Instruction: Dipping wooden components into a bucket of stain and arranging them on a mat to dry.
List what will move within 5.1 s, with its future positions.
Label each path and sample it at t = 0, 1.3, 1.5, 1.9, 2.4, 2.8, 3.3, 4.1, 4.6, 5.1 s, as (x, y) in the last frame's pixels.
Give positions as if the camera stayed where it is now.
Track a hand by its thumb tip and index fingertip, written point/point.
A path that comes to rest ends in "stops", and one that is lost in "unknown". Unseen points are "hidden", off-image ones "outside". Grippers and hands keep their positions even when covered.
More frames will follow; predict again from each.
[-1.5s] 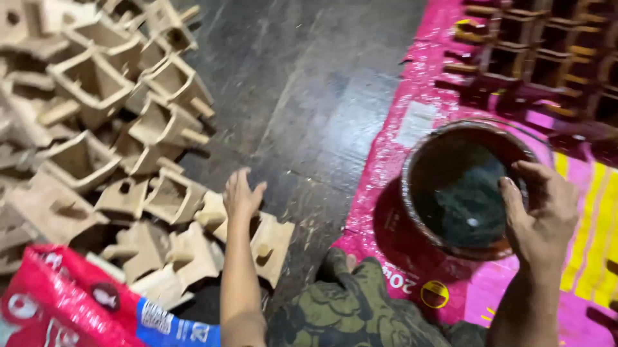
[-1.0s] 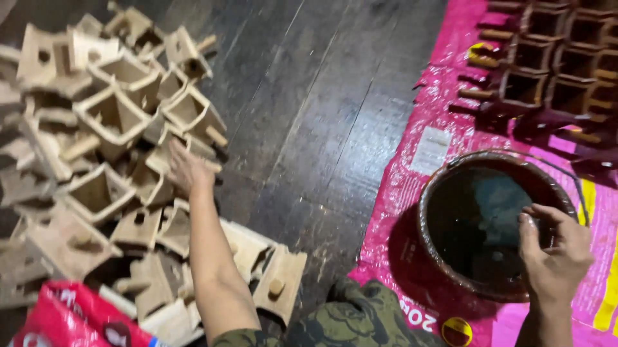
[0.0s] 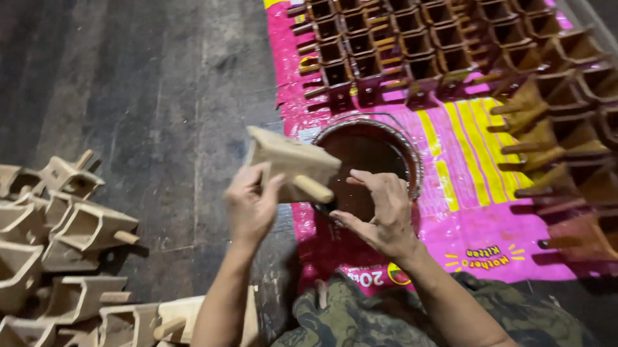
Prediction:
tapered wooden box with peg: (288, 166) (357, 169) (354, 169) (352, 169) (348, 170) (349, 168) (358, 163) (359, 161) (361, 161) (356, 167)
left hand: (282, 175)/(276, 169) (276, 221)/(266, 212) (276, 219)/(265, 210) (275, 219)/(260, 211) (268, 223)/(262, 215) (268, 210)/(257, 203) (330, 170)/(313, 166) (333, 165)/(317, 166) (347, 172)/(320, 169) (358, 185)/(333, 176)
right hand: (336, 211)/(352, 171) (369, 181)/(375, 172) (368, 183)/(374, 173) (363, 175)/(369, 165) (361, 166)/(366, 165) (365, 167)/(369, 162) (377, 174)/(386, 166) (381, 182)/(399, 181) (383, 188)/(395, 184) (403, 179)/(408, 177)

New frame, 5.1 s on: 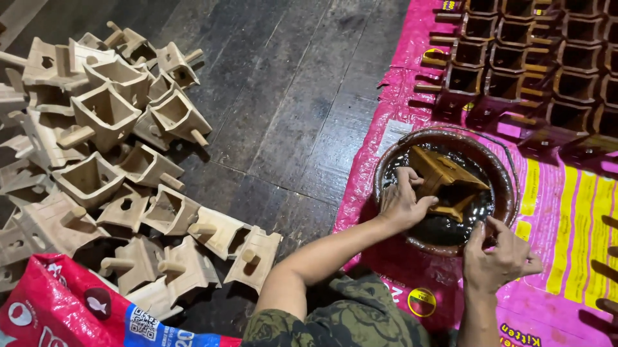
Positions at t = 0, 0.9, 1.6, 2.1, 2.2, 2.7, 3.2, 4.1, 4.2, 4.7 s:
tapered wooden box with peg: (446, 181) (470, 184) (472, 185) (475, 187) (474, 188) (467, 187) (489, 185) (470, 190) (467, 187) (463, 186)
left hand: (435, 199)/(414, 177) (448, 209)/(428, 183) (441, 207)/(421, 185) (442, 207)/(421, 179) (441, 208)/(419, 181) (437, 205)/(417, 179) (439, 218)/(424, 193) (429, 215)/(422, 189) stops
right hand: (484, 218)/(490, 218) (498, 200)/(521, 193) (497, 203)/(519, 194) (499, 202)/(521, 199) (497, 202)/(520, 198) (490, 202)/(514, 197) (517, 226)/(544, 208) (489, 212)/(518, 217) (485, 207)/(509, 214) (482, 206)/(514, 211)

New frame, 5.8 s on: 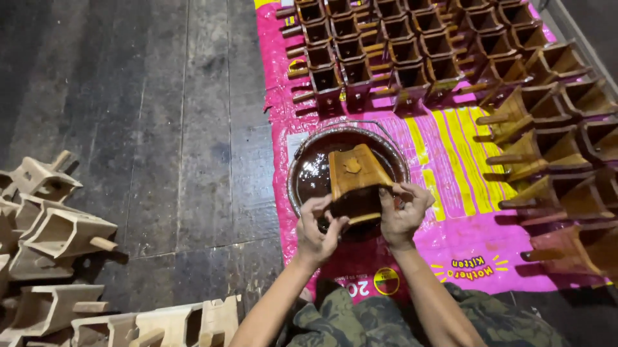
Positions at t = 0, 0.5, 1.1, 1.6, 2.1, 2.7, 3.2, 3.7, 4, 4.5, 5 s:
tapered wooden box with peg: (359, 180) (357, 175) (354, 175) (355, 179) (356, 176) (352, 174) (365, 172) (352, 170) (353, 171) (367, 181) (365, 175)
left hand: (344, 215)/(324, 199) (343, 212)/(325, 197) (339, 209)/(321, 194) (341, 214)/(321, 201) (329, 207)/(335, 191) (335, 213)/(304, 193) (358, 190)/(337, 158) (354, 192)/(342, 151) (359, 191)/(350, 147) (332, 183)/(296, 166) (359, 207)/(322, 185)
right hand: (382, 190)/(402, 186) (382, 187)/(403, 181) (378, 182)/(399, 178) (378, 188)/(401, 182) (385, 198)/(398, 182) (377, 184)/(401, 177) (382, 188)/(400, 158) (361, 179)/(346, 147) (377, 177)/(355, 146) (390, 167)/(404, 138) (391, 180)/(413, 158)

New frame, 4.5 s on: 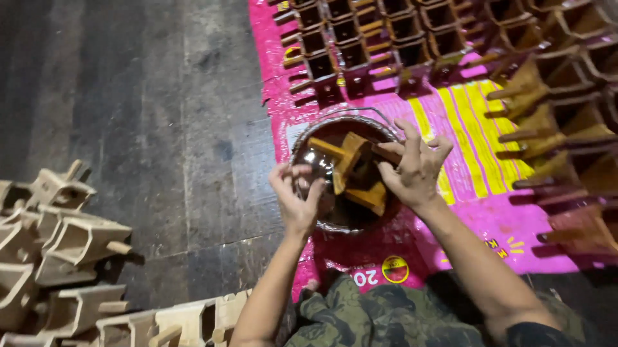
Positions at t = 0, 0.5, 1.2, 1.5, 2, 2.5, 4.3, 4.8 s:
tapered wooden box with peg: (359, 173) (358, 167) (352, 170) (359, 162) (462, 71) (472, 78) hidden hidden
left hand: (324, 179)/(287, 163) (354, 200)/(316, 180) (334, 197)/(308, 180) (337, 187)/(312, 165) (265, 193)/(237, 173) (251, 212)/(242, 200) (206, 253)/(187, 243) (139, 317)/(137, 323)
right hand: (384, 157)/(394, 126) (386, 170)/(406, 146) (377, 172)/(394, 158) (382, 169)/(400, 156) (495, 82)/(502, 97) (489, 83)/(487, 103) (463, 142)/(468, 146) unknown

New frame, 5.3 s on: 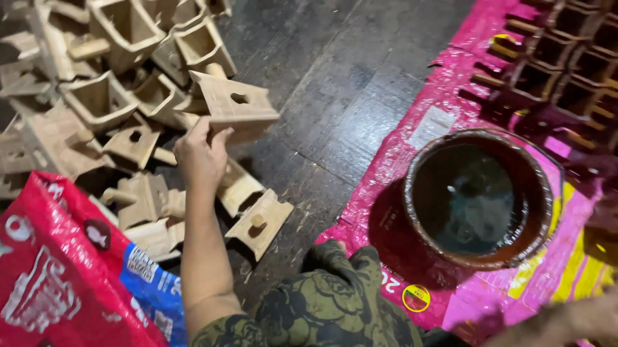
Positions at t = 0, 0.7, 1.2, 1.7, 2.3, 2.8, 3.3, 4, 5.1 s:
tapered wooden box with peg: (232, 107) (475, 243) (518, 201) (508, 197) (492, 192) (486, 191) (481, 187) (526, 197) (536, 215)
left hand: (230, 129)/(221, 128) (432, 263)/(425, 257) (376, 180)/(359, 149) (364, 183)/(347, 153) (362, 184)/(346, 155) (364, 187)/(351, 159) (380, 165)/(373, 146) (469, 170)/(441, 160) (476, 210)/(452, 180)
right hand: (617, 265)/outside (517, 255)/(535, 229) (525, 225)/(553, 227) (492, 211)/(521, 215) (476, 213)/(503, 212) (480, 206)/(499, 199) (477, 206)/(498, 200) (501, 234)/(532, 245) (524, 256)/(541, 260)

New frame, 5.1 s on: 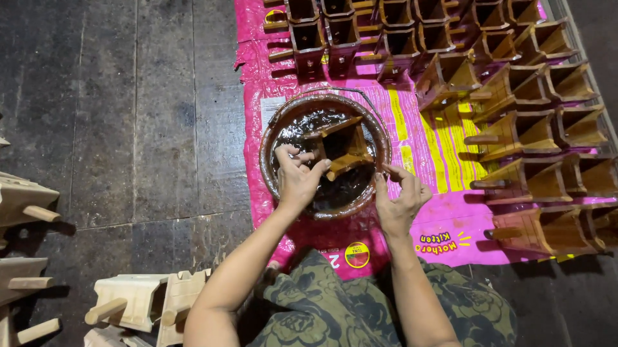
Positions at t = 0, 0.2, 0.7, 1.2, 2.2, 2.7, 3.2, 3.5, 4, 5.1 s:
left hand: (327, 163)/(297, 152) (328, 164)/(297, 152) (332, 170)/(298, 155) (326, 175)/(293, 159) (321, 192)/(301, 170) (311, 186)/(300, 170) (317, 184)/(301, 167) (317, 188)/(297, 168) (311, 187)/(301, 169) (313, 191)/(302, 175)
right hand: (378, 173)/(388, 167) (379, 170)/(388, 165) (375, 145)/(393, 133) (387, 142)/(391, 131) (385, 176)/(412, 157) (373, 165)/(396, 155) (367, 154)/(390, 150) (370, 157)/(396, 151) (375, 165)/(393, 155) (373, 173)/(394, 157)

